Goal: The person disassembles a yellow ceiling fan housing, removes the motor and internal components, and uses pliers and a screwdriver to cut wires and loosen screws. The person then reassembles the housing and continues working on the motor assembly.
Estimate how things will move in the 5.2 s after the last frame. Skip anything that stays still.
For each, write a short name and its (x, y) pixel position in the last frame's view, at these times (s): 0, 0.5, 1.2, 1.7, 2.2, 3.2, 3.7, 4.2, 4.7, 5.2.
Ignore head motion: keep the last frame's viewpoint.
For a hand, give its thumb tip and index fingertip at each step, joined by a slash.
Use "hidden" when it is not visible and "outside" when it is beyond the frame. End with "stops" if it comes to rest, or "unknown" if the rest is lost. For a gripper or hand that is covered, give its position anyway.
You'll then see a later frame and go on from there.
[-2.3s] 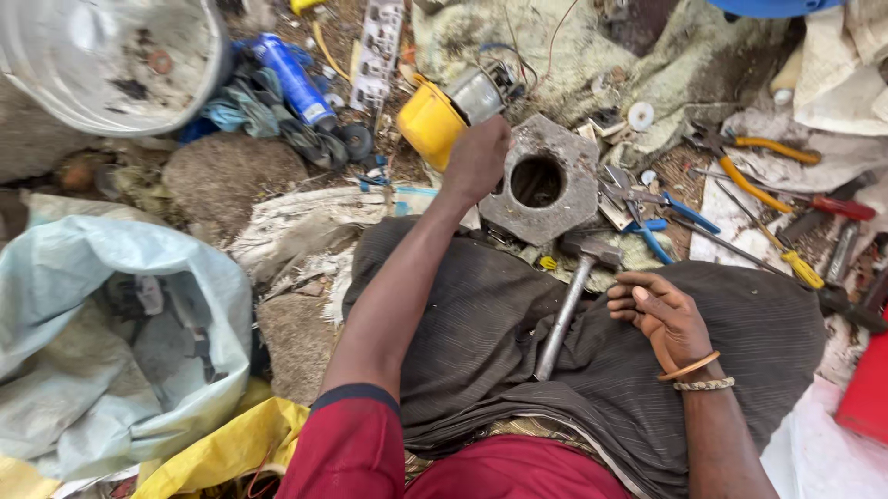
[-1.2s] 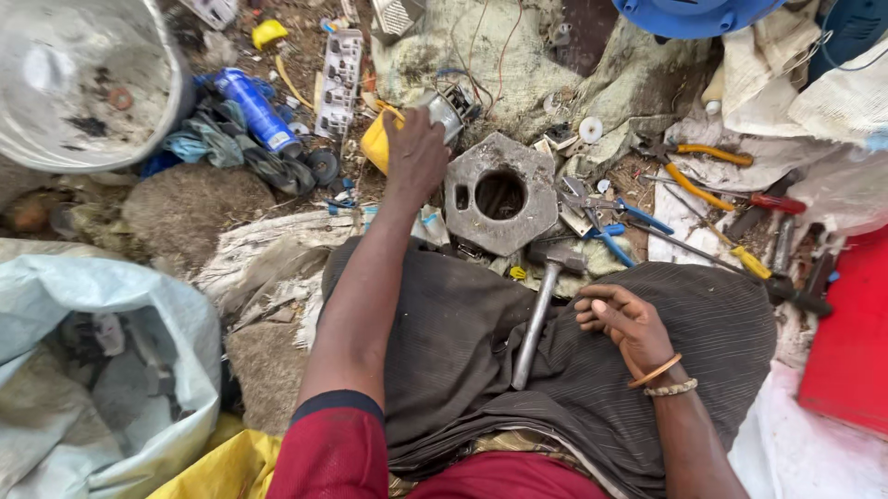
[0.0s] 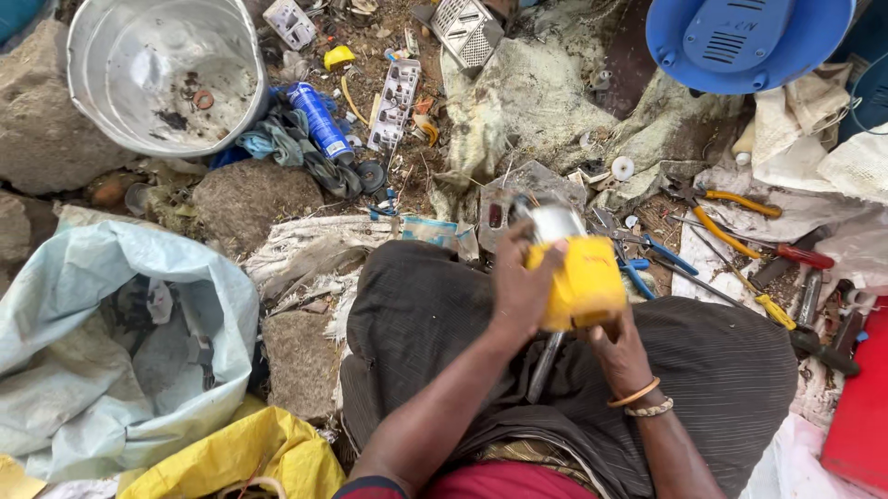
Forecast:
yellow plastic housing: (580, 283) (554, 235) (645, 322) (555, 232) (558, 189) (557, 196) (556, 194) (569, 180) (576, 186) (577, 181)
metal electric motor: (552, 225) (519, 194) hidden hidden hidden hidden hidden hidden hidden hidden
small blue-handled screwdriver: (634, 265) (634, 265) (634, 265) (634, 265) (634, 265) (634, 265) (634, 265) (668, 257) (619, 207) (614, 212)
small tan plastic coupler: hidden hidden (650, 340) (557, 248) (563, 185) (557, 197) (558, 195) (567, 175) (573, 184) (576, 181)
left hand: (558, 247)/(532, 225) (526, 194)/(505, 181) outside (556, 278)/(537, 202) (550, 176)/(518, 146) (535, 186)/(545, 159) (537, 183)/(548, 156) (541, 162)/(545, 135) (551, 174)/(556, 147) (554, 173)/(561, 147)
right hand: (586, 322)/(601, 283) (577, 243)/(590, 224) outside (565, 274)/(599, 246) (580, 219)/(597, 198) (700, 276)/(702, 277) (646, 285)/(635, 270) (684, 272)/(676, 275) (623, 196)/(641, 211) (618, 211)/(612, 217)

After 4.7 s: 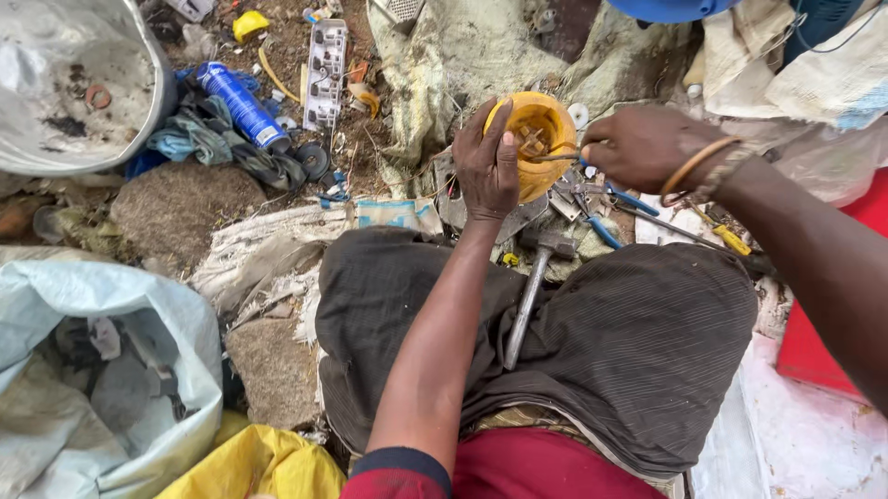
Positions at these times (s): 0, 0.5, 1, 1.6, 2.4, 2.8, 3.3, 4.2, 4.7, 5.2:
yellow plastic housing: (534, 143) (535, 139) (535, 132) (523, 131) (603, 168) (613, 247) (581, 265) (579, 263) (576, 232) (589, 272)
small blue-handled screwdriver: (580, 158) (575, 163) (599, 168) (547, 176) hidden hidden (630, 218) stops
small tan plastic coupler: (531, 141) (534, 139) (538, 132) (497, 54) (497, 54) hidden hidden (359, 89) (585, 246) hidden
left hand: (508, 134)/(508, 103) (510, 133)/(514, 103) (519, 126)/(521, 96) (493, 124)/(495, 98) (600, 230)/(562, 173) (432, 85)/(436, 83) (394, 91)/(398, 73) (382, 103)/(366, 110) (549, 257)/(536, 239) (505, 184)/(509, 162)
right hand: (583, 150)/(603, 161) (580, 165)/(574, 171) (575, 168)/(587, 169) (542, 182)/(541, 184) (670, 201)/(619, 176) (605, 292)/(619, 265) (568, 310)/(577, 282) (563, 310)/(575, 284) (581, 305)/(568, 288) (606, 344)/(593, 325)

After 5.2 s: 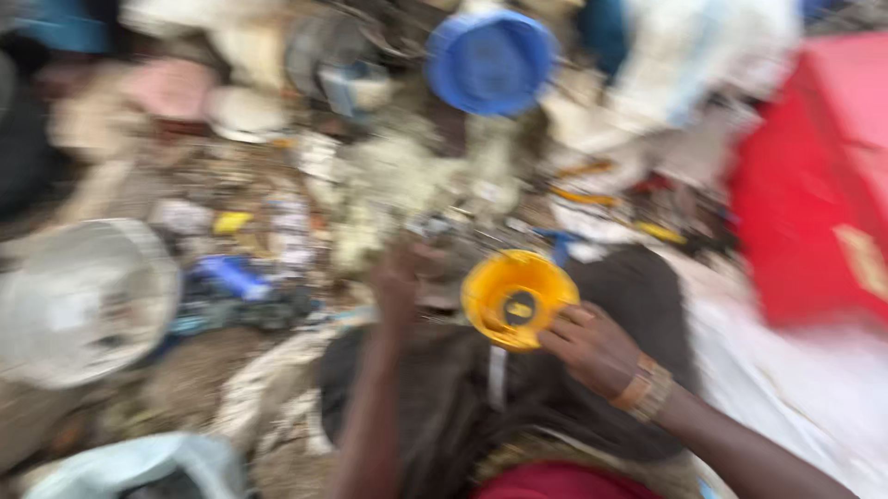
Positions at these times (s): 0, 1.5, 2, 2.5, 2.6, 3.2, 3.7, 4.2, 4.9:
yellow plastic housing: (519, 299) outside hidden hidden hidden hidden hidden hidden hidden
metal electric motor: (438, 243) (438, 243) (438, 243) (429, 239) (429, 237) (427, 231) (409, 239) (417, 234) (427, 229)
left hand: (426, 258)/(424, 242) (348, 254)/(361, 241) (329, 246)/(323, 230) (455, 261)/(412, 227) (459, 260)/(417, 220) (458, 257)/(424, 216) (408, 243)/(382, 231) (400, 239)/(366, 226) (461, 248)/(393, 215)
right hand: (560, 354)/(540, 341) (798, 327)/(804, 307) outside (521, 239)/(533, 203) (468, 262)/(488, 223) (511, 207)/(512, 187) (446, 261)/(447, 224) (299, 397)/(249, 371) (501, 298)/(498, 289)

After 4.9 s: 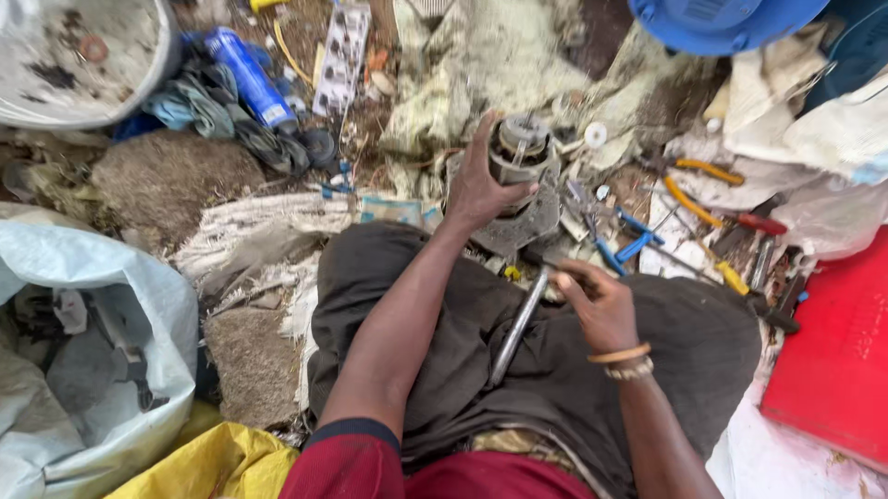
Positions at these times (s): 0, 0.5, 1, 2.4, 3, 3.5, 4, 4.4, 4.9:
metal electric motor: (520, 152) (518, 187) (529, 196) (493, 208) (526, 198) (542, 205) (524, 195) stops
long yellow-handled screwdriver: (730, 274) (730, 274) (730, 274) (715, 291) (778, 297) (753, 268) (692, 215) (704, 210) (706, 209)
left hand: (542, 195)/(488, 110) (497, 158)/(490, 155) (510, 190)/(488, 167) (434, 144)/(442, 158) (515, 209)/(521, 164) (552, 205)/(581, 186) (534, 206)/(578, 206) stops
right hand: (563, 280)/(561, 265) (512, 251)/(555, 181) (540, 206)/(545, 198) (691, 291)/(712, 279) (762, 305)/(768, 286) (735, 283)/(733, 253) (677, 231)/(695, 205) (684, 225)/(703, 214) (692, 224)/(718, 226)

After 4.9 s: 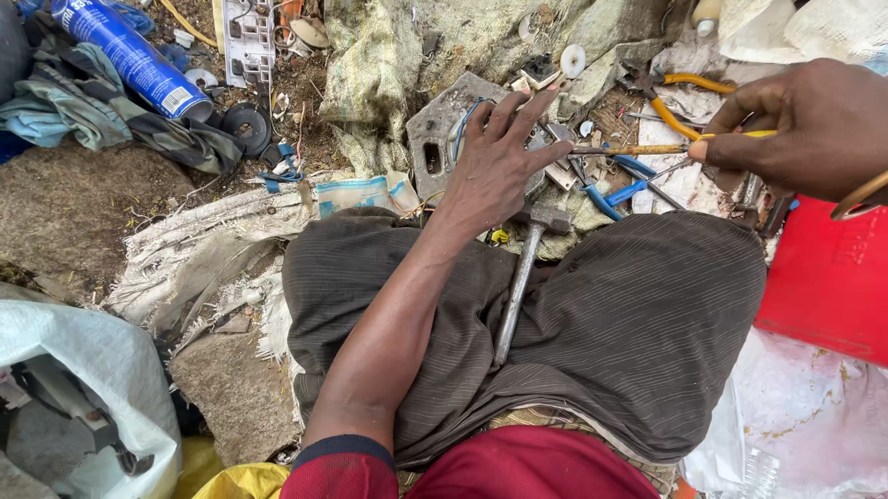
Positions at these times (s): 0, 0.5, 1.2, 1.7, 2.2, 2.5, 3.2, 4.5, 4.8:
metal electric motor: (497, 143) (496, 144) (491, 148) (496, 134) (483, 123) stops
long yellow-handled screwdriver: (715, 141) (689, 143) (681, 149) (704, 152) (708, 190) (725, 196) (729, 192) (698, 171) (684, 161)
left hand: (512, 159)/(565, 149) (516, 163)/(560, 152) (507, 181)/(557, 156) (573, 145)/(579, 141) (559, 146)/(557, 139) (555, 154)/(554, 138) (560, 148)/(556, 134) (575, 143)/(567, 134) (571, 153)/(563, 140)
right hand: (697, 158)/(723, 155) (678, 145)/(695, 147) (718, 181)/(651, 146) (683, 145)/(741, 114) (685, 161)/(723, 136) (683, 162)/(713, 124) (701, 166)/(720, 135) (688, 164)/(699, 126) (679, 155)/(691, 143)

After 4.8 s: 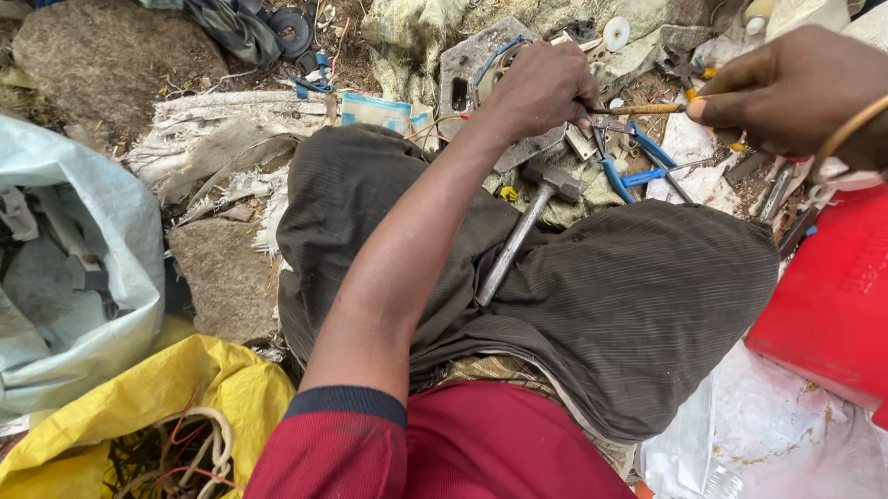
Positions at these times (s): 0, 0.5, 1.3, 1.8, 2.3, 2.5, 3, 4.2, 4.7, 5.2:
long yellow-handled screwdriver: (698, 105) (695, 106) (694, 94) (708, 101) (717, 97) (698, 116) (703, 118) (707, 112) (697, 130) (708, 108)
right hand: (698, 121)/(713, 115) (699, 140)/(703, 103) (727, 116)/(715, 95) (713, 120)/(719, 80) (789, 62)/(774, 70) (858, 108)/(769, 117) (848, 116)/(767, 125) (821, 76)/(748, 128) (818, 87)/(744, 111) (824, 74)/(747, 118)

